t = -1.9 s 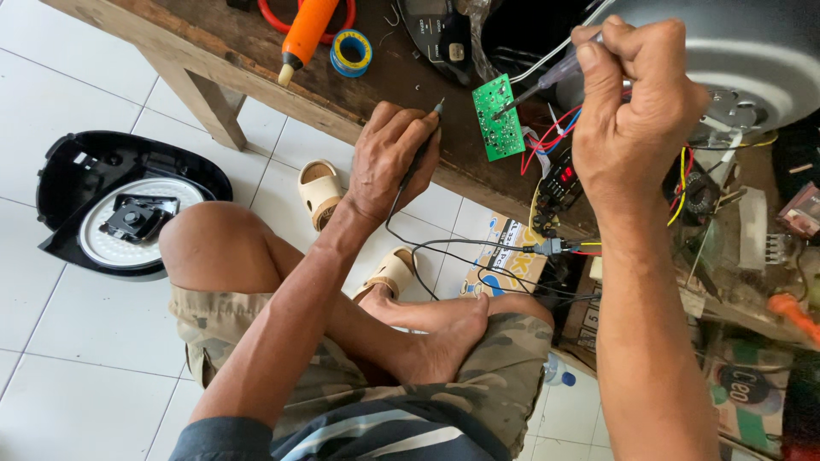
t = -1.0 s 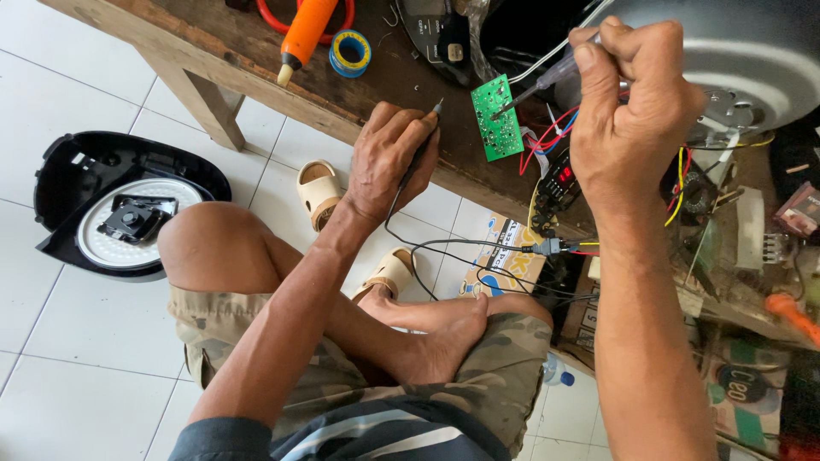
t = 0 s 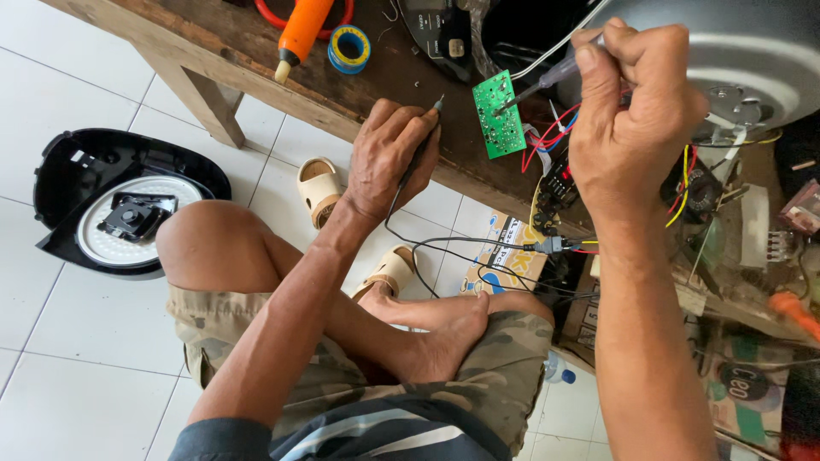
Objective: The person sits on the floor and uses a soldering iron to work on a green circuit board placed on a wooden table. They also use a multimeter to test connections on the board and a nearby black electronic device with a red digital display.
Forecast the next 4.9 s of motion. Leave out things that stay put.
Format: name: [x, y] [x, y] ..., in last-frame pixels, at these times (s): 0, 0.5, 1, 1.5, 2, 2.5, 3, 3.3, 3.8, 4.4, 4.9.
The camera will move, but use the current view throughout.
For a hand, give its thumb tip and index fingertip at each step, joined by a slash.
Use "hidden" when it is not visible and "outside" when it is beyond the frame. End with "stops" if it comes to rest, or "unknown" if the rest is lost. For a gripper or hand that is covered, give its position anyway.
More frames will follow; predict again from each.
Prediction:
clear-handled tester screwdriver: [553, 76] [553, 74] [556, 74] [559, 74] [552, 76] [568, 85] [565, 86] [568, 84] [568, 85] [571, 91] [571, 97]
right hand: [594, 42]/[610, 45] [591, 39]/[604, 43] [597, 37]/[612, 45] [605, 41]/[619, 49] [574, 53]/[609, 44] [596, 68]/[632, 63] [596, 68]/[627, 66] [600, 67]/[629, 64] [600, 64]/[628, 65] [602, 74]/[638, 72] [603, 86]/[633, 88]

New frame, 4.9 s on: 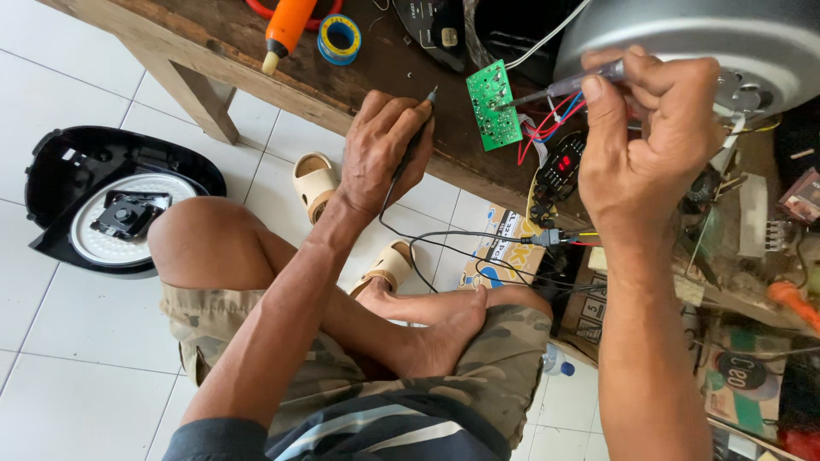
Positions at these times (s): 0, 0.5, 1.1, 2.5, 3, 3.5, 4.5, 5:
clear-handled tester screwdriver: [565, 87] [563, 90] [567, 80] [561, 74] [553, 77] [549, 75] [625, 102] [819, 364]
right hand: [597, 75]/[629, 76] [594, 82]/[628, 79] [603, 71]/[645, 81] [599, 56]/[628, 58] [588, 63]/[613, 62] [585, 56]/[608, 60] [652, 119]/[722, 86] [811, 357]/outside

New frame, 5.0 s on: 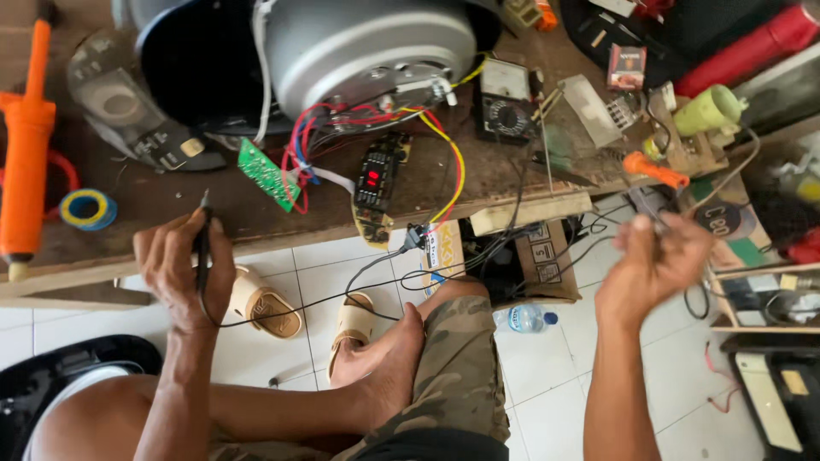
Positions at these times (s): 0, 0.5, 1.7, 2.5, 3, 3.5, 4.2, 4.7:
clear-handled tester screwdriver: [651, 220] [547, 161] hidden hidden hidden hidden hidden hidden
black multimeter probe: [202, 243] [197, 242] [181, 250] [405, 407] [382, 422] [200, 248] [208, 221] [211, 219]
gray multimeter probe: hidden hidden hidden [458, 376] [522, 326] [370, 329] [265, 266] [267, 258]
left hand: [211, 221]/[206, 219] [203, 220]/[203, 219] [192, 227]/[185, 223] [426, 378]/[423, 386] [406, 389]/[409, 385] [225, 236]/[213, 218] [228, 213]/[223, 198] [232, 211]/[226, 195]
right hand: [642, 218]/[667, 223] [556, 173]/[552, 163] [495, 290]/[495, 286] [455, 375]/[455, 365] [509, 309]/[520, 314] [360, 338]/[359, 310] [247, 257]/[250, 241] [255, 243]/[253, 227]

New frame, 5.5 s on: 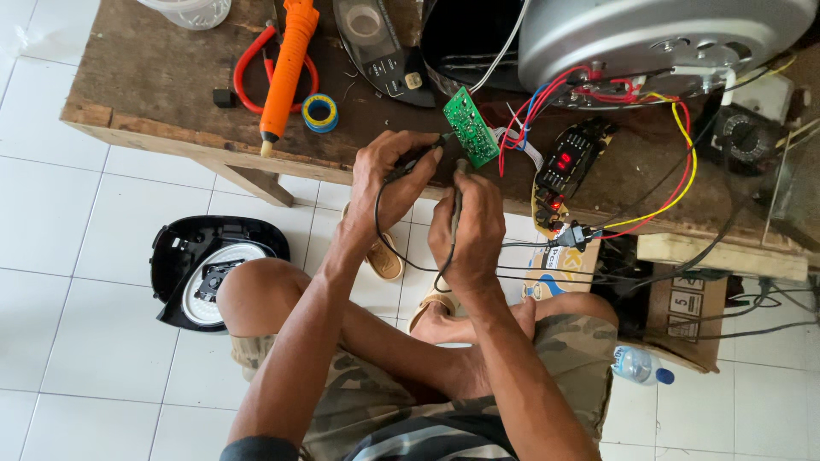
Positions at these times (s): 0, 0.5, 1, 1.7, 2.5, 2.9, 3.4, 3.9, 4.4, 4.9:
black multimeter probe: [416, 154] [420, 156] [422, 158] [421, 158] [418, 157] [414, 160] [411, 158] [409, 157] [404, 158] [385, 159]
gray multimeter probe: [457, 205] [457, 204] [457, 205] [459, 204] [460, 201] [459, 201] [485, 235] [790, 220] [742, 150] [726, 138]
right hand: [453, 186]/[454, 174] [454, 184]/[454, 172] [454, 184]/[454, 174] [455, 185]/[454, 175] [457, 188]/[459, 175] [457, 186]/[461, 173] [469, 239]/[485, 213] [786, 194]/[796, 203] [725, 136]/[739, 129] [740, 122]/[746, 118]

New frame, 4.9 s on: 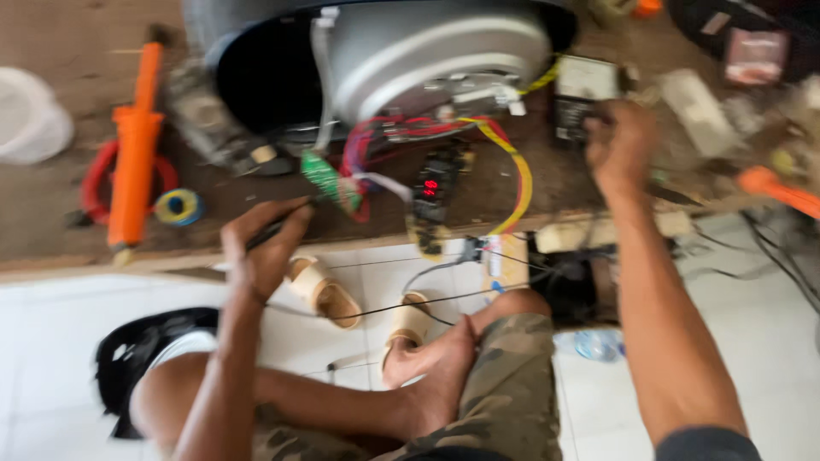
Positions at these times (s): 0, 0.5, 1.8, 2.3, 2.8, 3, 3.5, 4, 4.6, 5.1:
black multimeter probe: [272, 228] [307, 214] [307, 218] [308, 217] [309, 219] [309, 217] [310, 220] [299, 221] [314, 218] [314, 219]
gray multimeter probe: [605, 128] hidden [370, 256] [371, 253] [370, 257] [371, 255] [366, 254] [364, 259] [371, 255] [371, 253]
left hand: [312, 211]/[310, 201] [330, 204]/[331, 191] [330, 205]/[337, 195] [329, 204]/[337, 193] [331, 205]/[338, 197] [333, 205]/[338, 196] [333, 209]/[335, 197] [327, 207]/[326, 195] [336, 206]/[335, 194] [336, 207]/[336, 193]

